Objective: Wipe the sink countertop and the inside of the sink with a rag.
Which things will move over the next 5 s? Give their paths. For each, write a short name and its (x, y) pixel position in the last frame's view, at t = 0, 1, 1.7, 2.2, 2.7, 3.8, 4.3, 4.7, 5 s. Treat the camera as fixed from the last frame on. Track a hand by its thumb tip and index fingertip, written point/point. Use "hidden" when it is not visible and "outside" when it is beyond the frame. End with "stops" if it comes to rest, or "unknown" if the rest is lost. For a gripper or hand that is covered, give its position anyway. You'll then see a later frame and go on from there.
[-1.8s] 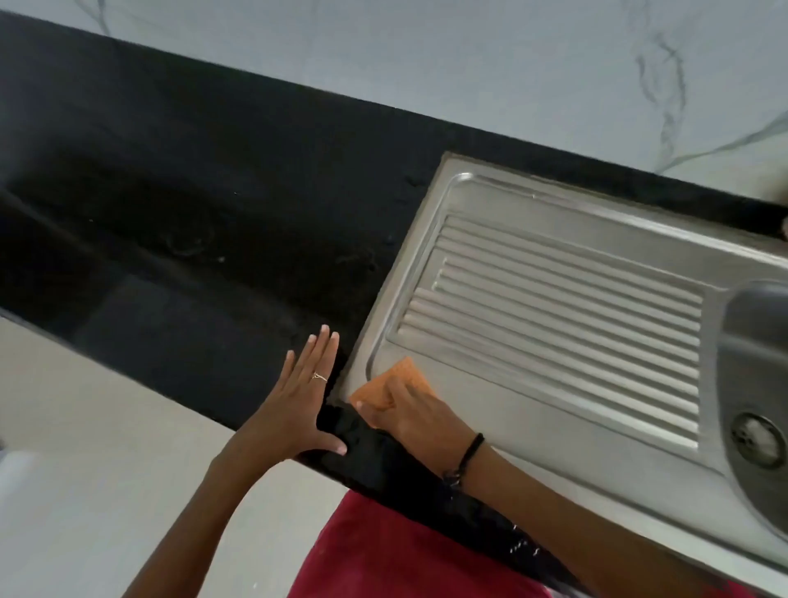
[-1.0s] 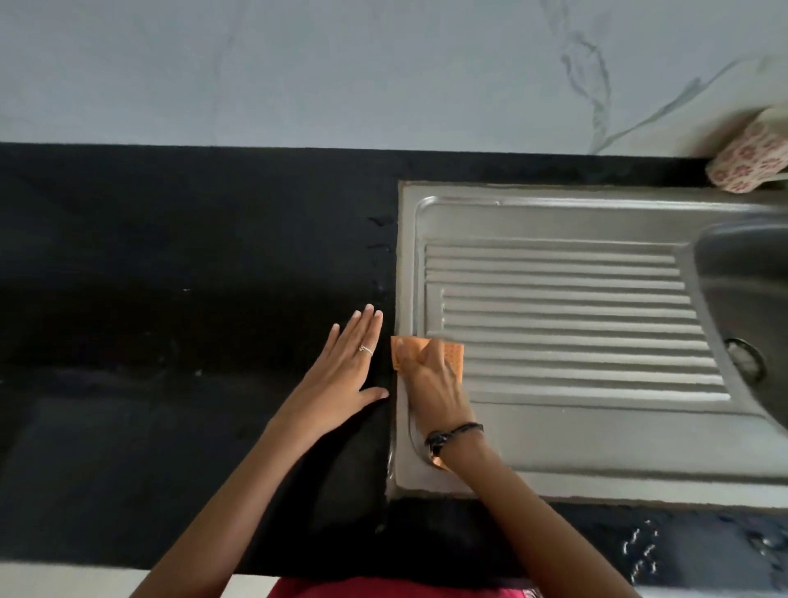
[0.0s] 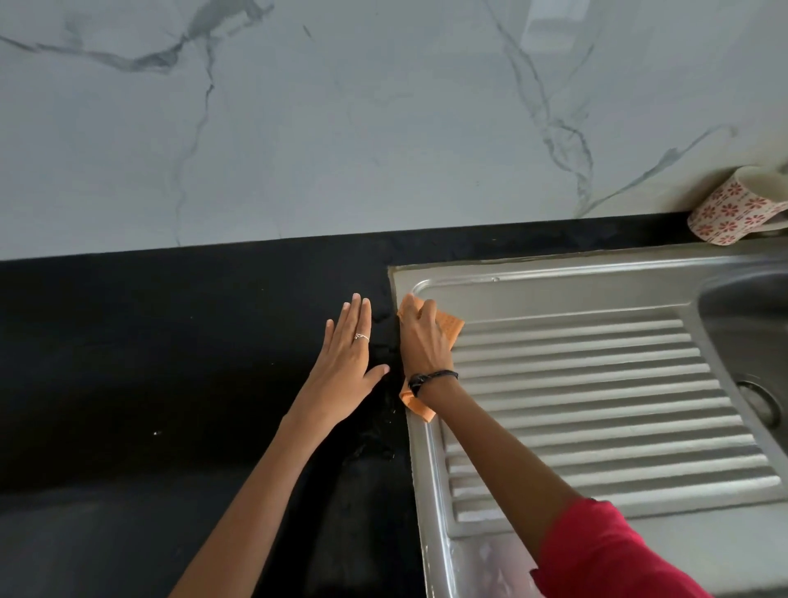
orange rag: (430, 345) (450, 341) (456, 324) (541, 319) (653, 311) (685, 343) (529, 353) (466, 353) (474, 364)
left hand: (387, 360)/(363, 294) (401, 372)/(375, 303) (418, 371)/(399, 302) (505, 357)/(481, 301) (647, 351)/(625, 298) (638, 370)/(607, 310) (516, 398)/(475, 339) (458, 426)/(414, 366) (470, 435)/(426, 376)
right hand: (421, 323)/(412, 307) (436, 333)/(427, 310) (436, 314)/(443, 278) (530, 307)/(534, 272) (649, 294)/(649, 264) (688, 327)/(667, 311) (516, 332)/(502, 316) (439, 357)/(417, 333) (450, 372)/(420, 359)

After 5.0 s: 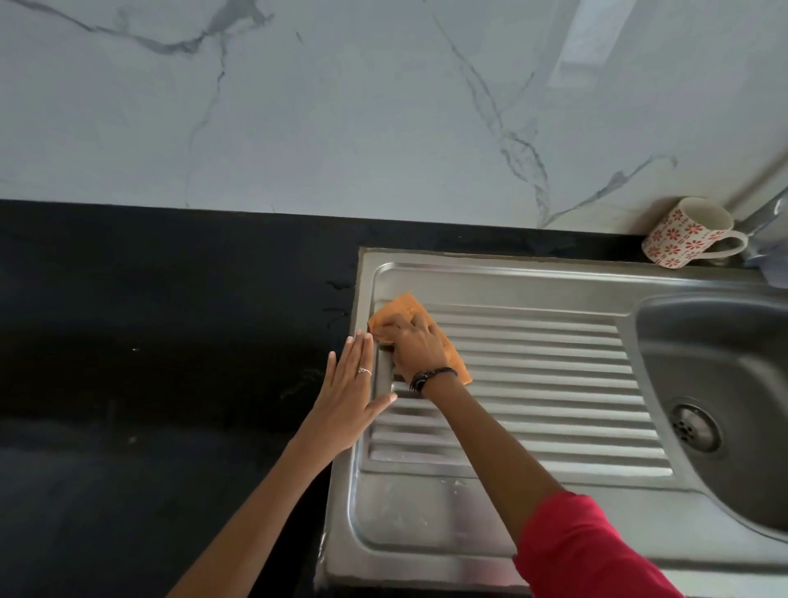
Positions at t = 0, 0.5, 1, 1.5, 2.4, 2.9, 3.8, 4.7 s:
orange rag: (419, 337) (492, 349) (635, 361) (607, 408) (428, 413) (611, 431) (576, 476) (437, 501)
left hand: (396, 388)/(364, 330) (452, 410)/(423, 351) (554, 419)/(523, 356) (487, 432)/(459, 366) (415, 496)/(358, 408) (548, 536)/(490, 446) (499, 566)/(442, 486) outside/(371, 504)
right hand: (395, 340)/(372, 326) (481, 357)/(446, 340) (642, 384)/(609, 348) (599, 399)/(582, 362) (418, 431)/(372, 409) (624, 455)/(560, 425) (564, 491)/(513, 454) (426, 530)/(380, 533)

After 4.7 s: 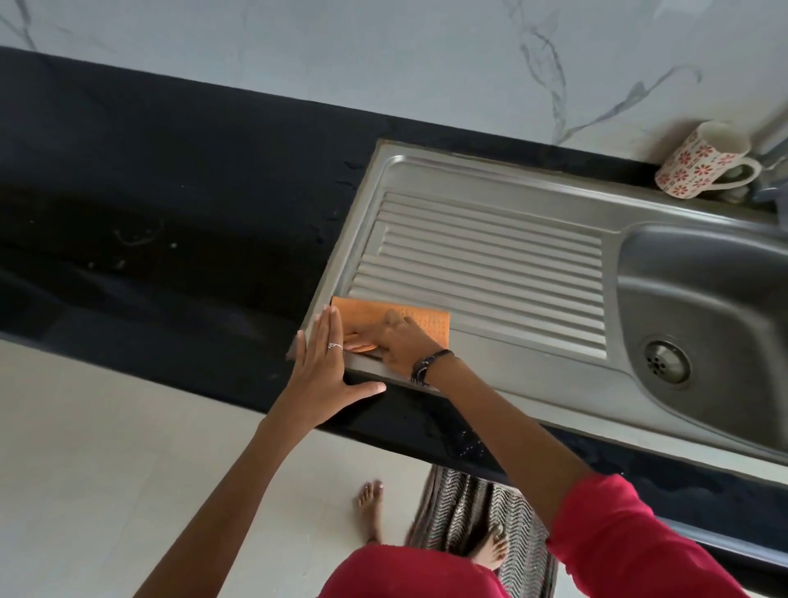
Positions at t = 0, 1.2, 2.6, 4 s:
orange rag: (392, 325) (702, 417) (629, 338) (743, 254)
left hand: (388, 382)/(335, 301) (669, 431)/(646, 329) (635, 281)/(630, 260) (679, 238)/(720, 205)
right hand: (378, 342)/(343, 338) (738, 441)/(702, 438) (632, 343)/(618, 323) (727, 254)/(729, 245)

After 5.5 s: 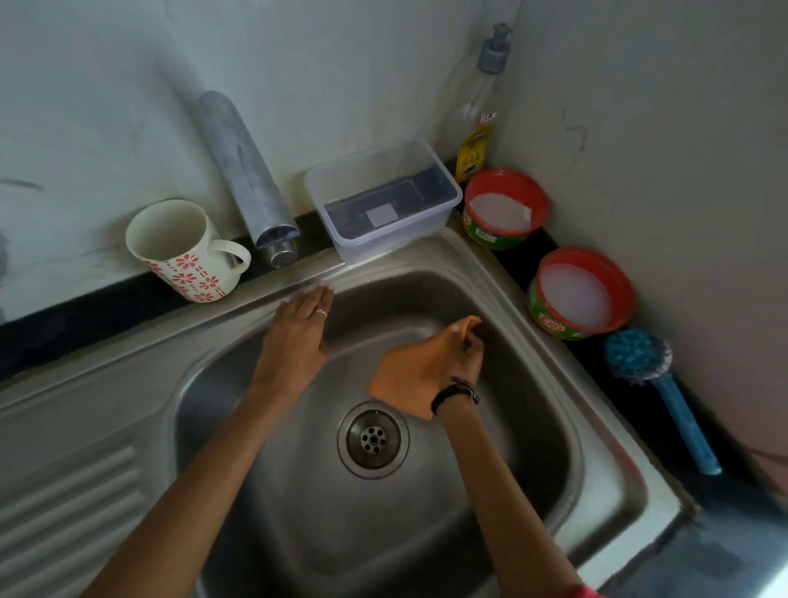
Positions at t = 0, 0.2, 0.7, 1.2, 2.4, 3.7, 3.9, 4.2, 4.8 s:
orange rag: (416, 370) (406, 369) (447, 290) (487, 349) (425, 566) (350, 390) (418, 349) (392, 316) (276, 403)
left hand: (316, 338)/(327, 283) (314, 343)/(324, 288) (306, 333)/(325, 278) (306, 362)/(317, 297) (244, 421)/(239, 357) (188, 397)/(230, 346) (191, 391)/(231, 334) (203, 371)/(239, 334) (201, 370)/(238, 336)
right hand: (437, 327)/(448, 322) (415, 343)/(430, 314) (452, 342)/(454, 330) (476, 394)/(480, 380) (362, 585)/(365, 574) (366, 380)/(353, 373) (426, 342)/(435, 330) (360, 310)/(366, 301) (253, 436)/(255, 430)

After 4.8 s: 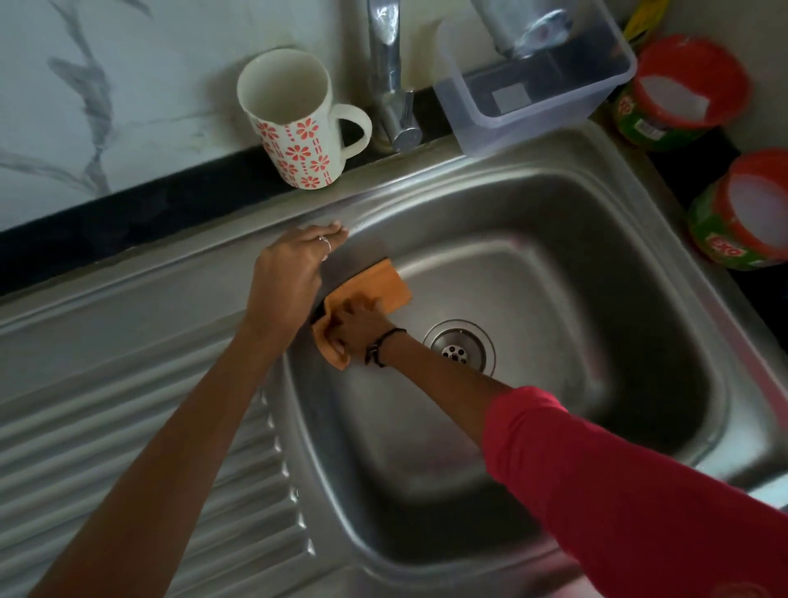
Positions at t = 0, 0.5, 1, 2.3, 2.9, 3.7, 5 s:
orange rag: (359, 308) (357, 328) (480, 272) (385, 380) (505, 384) (508, 431) (560, 259)
left hand: (302, 261)/(340, 229) (323, 256)/(339, 229) (329, 255)/(345, 229) (363, 429)/(357, 377) (472, 544)/(455, 479) (416, 576)/(419, 493) (539, 245)/(503, 204)
right hand: (338, 337)/(338, 333) (378, 334)/(380, 342) (511, 343)/(465, 267) (370, 402)/(375, 384) (516, 384)/(519, 377) (539, 461)/(547, 457) (662, 261)/(614, 234)

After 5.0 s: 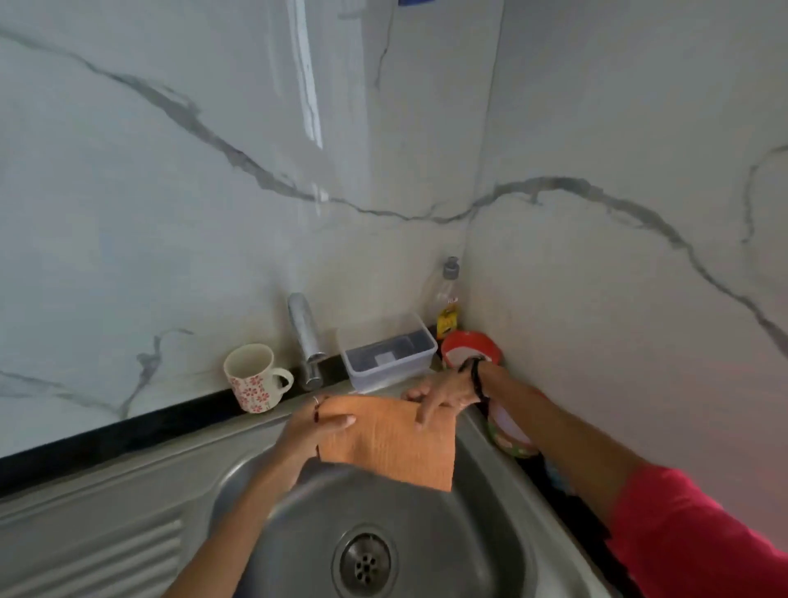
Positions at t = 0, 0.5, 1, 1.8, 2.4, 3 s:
orange rag: (388, 439) (397, 333) (388, 350) (376, 349) stops
blue dish brush: (558, 478) (558, 478) (558, 478) (558, 478) (585, 474) (558, 405)
left hand: (359, 427)/(347, 408) (366, 333)/(355, 327) (365, 326)/(356, 307) (456, 403)/(466, 399) (503, 447)/(500, 440) (475, 449)/(491, 428)
right hand: (426, 434)/(405, 422) (424, 306)/(427, 292) (404, 314)/(392, 314) (494, 388)/(489, 387) (607, 507)/(614, 498) (584, 430)/(578, 407)

